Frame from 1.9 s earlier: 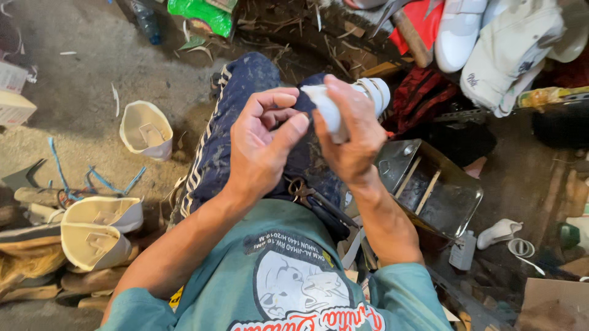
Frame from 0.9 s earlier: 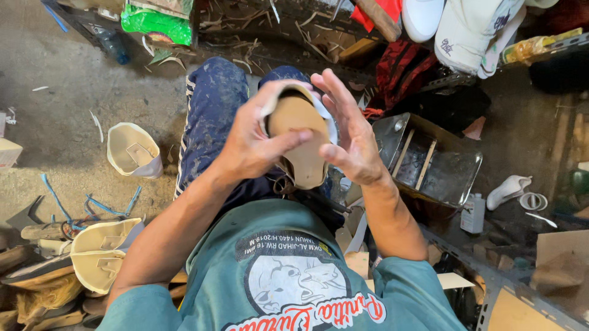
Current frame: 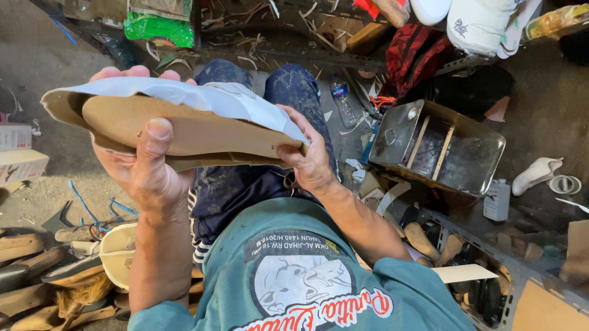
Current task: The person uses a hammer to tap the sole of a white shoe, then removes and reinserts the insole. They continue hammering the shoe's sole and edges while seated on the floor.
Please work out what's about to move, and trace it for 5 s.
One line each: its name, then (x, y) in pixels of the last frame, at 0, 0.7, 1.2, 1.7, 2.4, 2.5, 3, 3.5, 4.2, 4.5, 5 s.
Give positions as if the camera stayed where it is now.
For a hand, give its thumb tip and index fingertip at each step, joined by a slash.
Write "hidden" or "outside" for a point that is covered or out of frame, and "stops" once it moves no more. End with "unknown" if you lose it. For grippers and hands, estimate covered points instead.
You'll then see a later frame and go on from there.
white strap shoe on a last: (184, 121) (154, 90) (218, 123) (239, 131) (208, 110) (209, 105) (241, 104) (244, 115) (255, 129) (261, 149) (256, 146)
metal lasting pincers: (302, 188) (314, 186) (299, 180) (303, 184) (235, 162) (233, 154) (259, 150) (274, 166) (295, 184) (286, 150) (286, 150)
cobbler's hammer with wooden handle: (390, 10) (390, 10) (390, 10) (390, 10) (390, 10) (390, 10) (390, 10) (390, 10) (390, 10) (390, 10) (369, 29)
left hand: (160, 125)/(111, 78) (157, 79)/(111, 38) (245, 142)/(238, 109) (259, 160)/(268, 129) (233, 128)/(222, 91) (232, 122)/(223, 86) (256, 128)/(256, 92) (263, 139)/(261, 99) (280, 162)/(274, 132) (295, 199)/(278, 167) (289, 198)/(266, 172)
right hand: (278, 150)/(279, 108) (324, 193)/(328, 182) (305, 198)/(289, 177) (314, 204)/(300, 196) (273, 178)/(274, 182) (272, 171)/(265, 157) (290, 167)/(285, 167) (293, 171)/(290, 169) (315, 201)/(310, 175) (361, 48)/(366, 24) outside

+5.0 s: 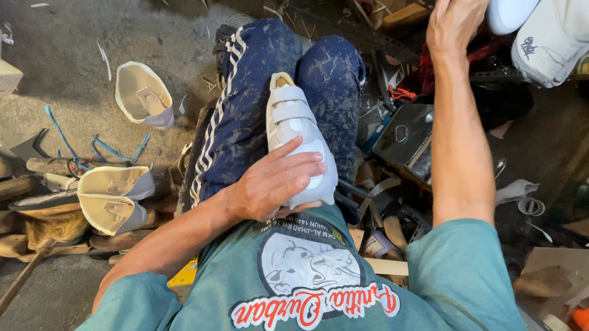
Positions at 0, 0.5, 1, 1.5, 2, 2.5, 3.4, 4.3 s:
white strap shoe on a last: (300, 140) (316, 108) (317, 107) (308, 107) (307, 105) (299, 100) (266, 93) (312, 144)
cobbler's hammer with wooden handle: (438, 25) (422, 49) (392, 43) (397, 80) (371, 89) (347, 174) (344, 185) (344, 185)
left hand: (320, 202)/(311, 176) (330, 87)/(316, 28) (328, 90)/(313, 34) (323, 68)/(330, 53) (317, 84)/(327, 54) (308, 79)/(310, 49) (190, 88)/(172, 49) (318, 172)/(292, 107)
right hand: outside (401, 62)/(394, 59) (366, 64)/(373, 54) (382, 79)/(372, 74) (350, 87)/(353, 81) (342, 165)/(345, 183) (324, 137)/(349, 82) (306, 180)/(371, 104)

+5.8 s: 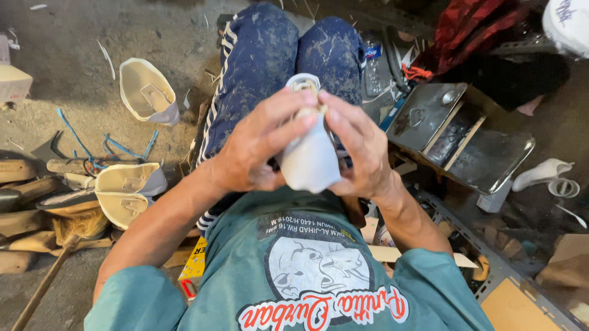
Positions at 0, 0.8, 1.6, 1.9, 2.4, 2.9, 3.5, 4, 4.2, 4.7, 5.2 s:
white strap shoe on a last: (307, 138) (289, 84) (306, 85) (308, 87) (317, 108) (319, 128) (313, 135) (310, 134) (309, 133) (310, 134) (311, 128)
small nail: hidden hidden hidden hidden (471, 42) (344, 142) (344, 149) (341, 150) (343, 149) (341, 150) (343, 141)
left hand: (313, 170)/(317, 119) (291, 117)/(283, 48) (291, 119)/(289, 57) (293, 123)/(291, 61) (317, 140)/(315, 89) (328, 163)/(315, 109) (323, 171)/(329, 132) (322, 167)/(329, 132) (322, 169)/(328, 129) (321, 168)/(330, 131) (322, 160)/(330, 120)
right hand: (311, 179)/(328, 112) outside outside outside (488, 5)/(471, 9) (346, 147)/(346, 142) (350, 150)/(350, 150) (344, 152)/(348, 150) (347, 150)/(350, 148) (347, 147)/(349, 148) (346, 136)/(350, 139)

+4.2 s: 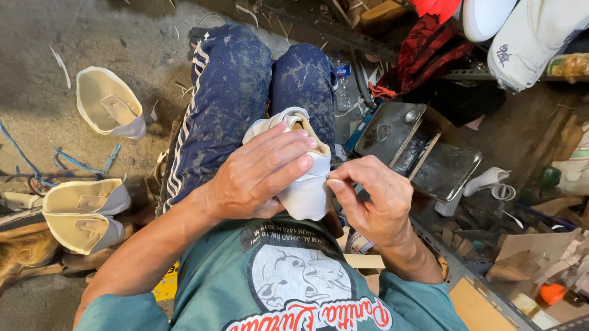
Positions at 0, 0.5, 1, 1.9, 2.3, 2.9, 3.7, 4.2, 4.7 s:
white strap shoe on a last: (296, 164) (297, 165) (297, 159) (296, 154) (304, 160) (295, 155) (295, 150) (311, 134) (273, 103)
cobbler's hammer with wooden handle: (335, 223) (335, 223) (335, 223) (346, 192) (420, 232) (383, 179) (383, 178) (469, 75) outside
small nail: (327, 177) (325, 178) (326, 169) (311, 149) (321, 151) hidden hidden hidden hidden
left hand: (308, 196)/(315, 162) (307, 196)/(317, 164) (308, 188)/(316, 153) (302, 177)/(291, 123) (306, 177)/(297, 127) (301, 177)/(289, 123) (298, 174)/(282, 115) (309, 166)/(319, 92) (230, 148)/(216, 74)
right hand: (331, 178)/(333, 176) (332, 176)/(332, 176) (329, 165)/(332, 167) (329, 197)/(342, 191) (387, 225)/(385, 210) (356, 182)/(353, 185) (359, 180)/(358, 172) (453, 82)/(483, 42) outside

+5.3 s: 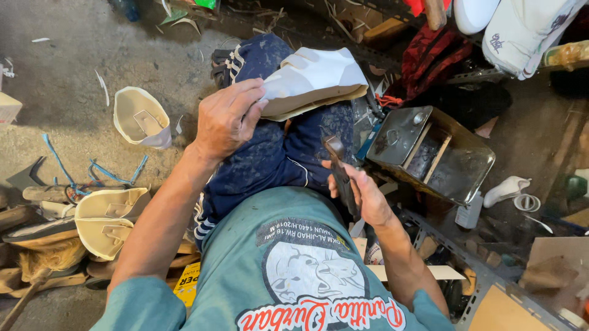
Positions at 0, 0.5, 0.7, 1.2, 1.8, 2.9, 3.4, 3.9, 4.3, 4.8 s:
white strap shoe on a last: (308, 85) (296, 90) (300, 91) (303, 96) (297, 74) (301, 73) (306, 75) (303, 75) (296, 70) (281, 80)
metal lasting pincers: (342, 177) (297, 143) (304, 143) (304, 151) (292, 109) (292, 122) (299, 130) (296, 108) (307, 117) (341, 134)
left hand: (265, 100)/(266, 93) (267, 117)/(261, 91) (276, 122)/(274, 101) (274, 129)/(283, 113) (267, 94)/(268, 74) (278, 99)/(271, 67) (282, 91)/(277, 69) (272, 93)/(276, 70) (265, 91)/(269, 58) (329, 112)/(332, 55)
right hand: (358, 172)/(324, 165) (304, 158)/(300, 139) (314, 159)/(309, 138) (313, 174)/(309, 163) (305, 131)/(302, 123) (297, 135)/(298, 131) (304, 149)/(300, 132) (308, 128)/(313, 112) (315, 132)/(332, 101) (335, 152)/(335, 150)

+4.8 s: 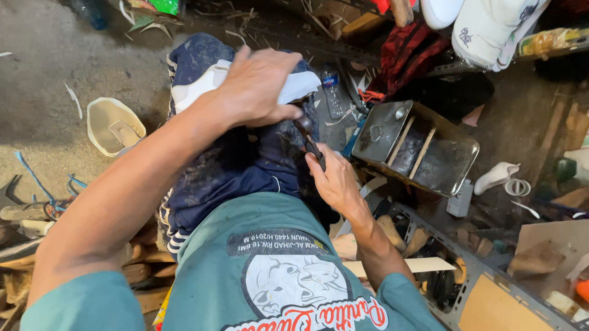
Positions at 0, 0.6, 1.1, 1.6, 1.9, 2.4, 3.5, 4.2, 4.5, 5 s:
white strap shoe on a last: (247, 88) (252, 108) (256, 90) (260, 88) (262, 88) (259, 90) (260, 98) (263, 96) (256, 98) (279, 138)
metal lasting pincers: (309, 143) (310, 142) (309, 118) (309, 99) (310, 100) (306, 106) (314, 112) (302, 102) (314, 112) (353, 123)
left hand: (300, 118)/(299, 59) (265, 120)/(280, 78) (274, 112)/(289, 67) (282, 92)/(286, 60) (284, 89)/(284, 62) (279, 95)/(300, 56) (287, 88)/(292, 71) (276, 99)/(299, 75) (282, 106)/(284, 77) (246, 191)/(232, 172)
right hand: (310, 158)/(311, 155) (314, 156)/(313, 134) (312, 137)/(315, 121) (323, 124)/(314, 124) (316, 117)/(312, 106) (310, 119)/(304, 109) (312, 137)/(326, 103) (306, 125)/(310, 97) (316, 132)/(325, 99) (337, 131)/(336, 126)

